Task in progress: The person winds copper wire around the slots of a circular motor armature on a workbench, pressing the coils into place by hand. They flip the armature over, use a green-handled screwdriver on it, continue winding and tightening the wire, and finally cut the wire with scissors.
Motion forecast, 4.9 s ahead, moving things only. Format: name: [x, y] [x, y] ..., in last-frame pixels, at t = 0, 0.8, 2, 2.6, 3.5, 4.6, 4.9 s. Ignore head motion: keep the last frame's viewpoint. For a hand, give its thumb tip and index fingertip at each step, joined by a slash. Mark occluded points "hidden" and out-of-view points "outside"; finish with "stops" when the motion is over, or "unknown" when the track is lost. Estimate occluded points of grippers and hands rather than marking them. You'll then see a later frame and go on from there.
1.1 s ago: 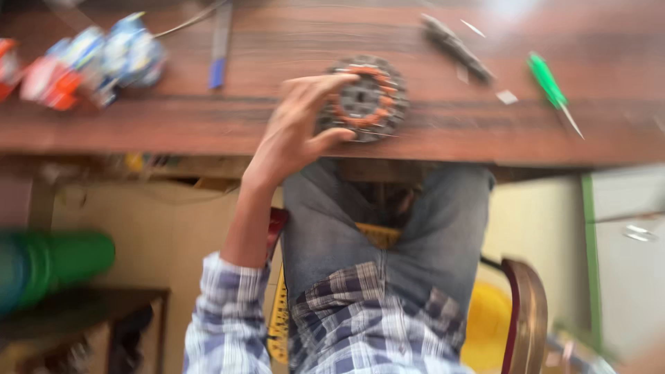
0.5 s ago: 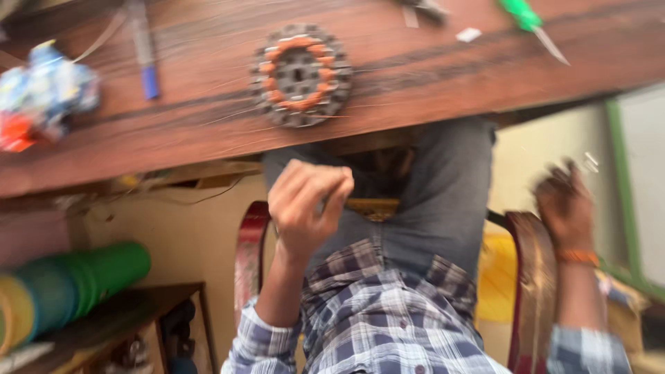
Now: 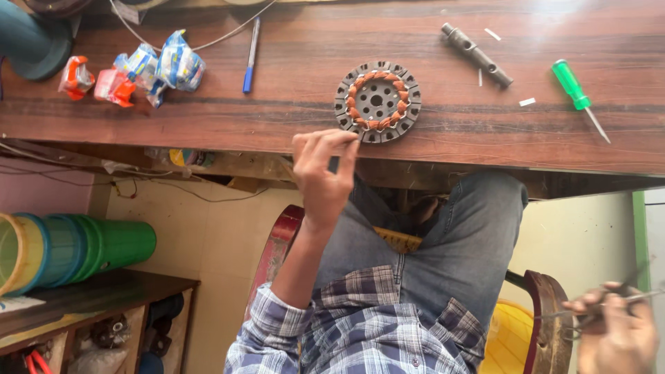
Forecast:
metal scissors: [603, 308] [379, 207] [387, 205] [485, 118] [469, 118] [433, 208] [421, 202]
left hand: [356, 142]/[353, 136] [358, 202]/[362, 202] [363, 202]/[362, 208] [377, 228]/[395, 211] [403, 199]/[415, 184] [395, 197]/[405, 198] [388, 202]/[398, 204]
right hand: [610, 289]/[599, 286] [385, 210]/[371, 195] [383, 197]/[371, 187] [456, 131]/[457, 119] [443, 127]/[447, 117] [425, 210]/[421, 195] [408, 201]/[397, 188]

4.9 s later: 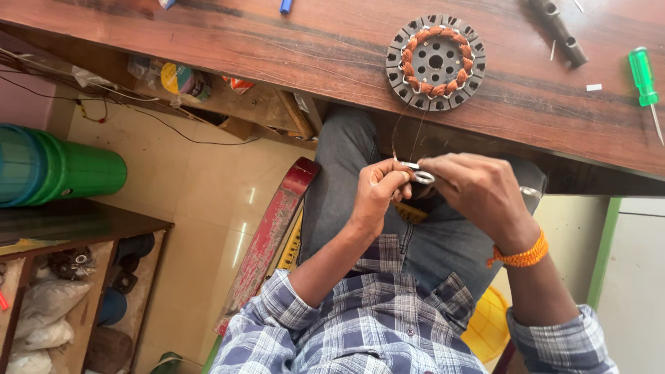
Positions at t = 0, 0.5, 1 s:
left hand: [404, 172]/[413, 176] [403, 181]/[412, 185] [403, 191]/[413, 197]
right hand: [432, 175]/[425, 159] [429, 179]/[423, 161] [443, 184]/[429, 169]

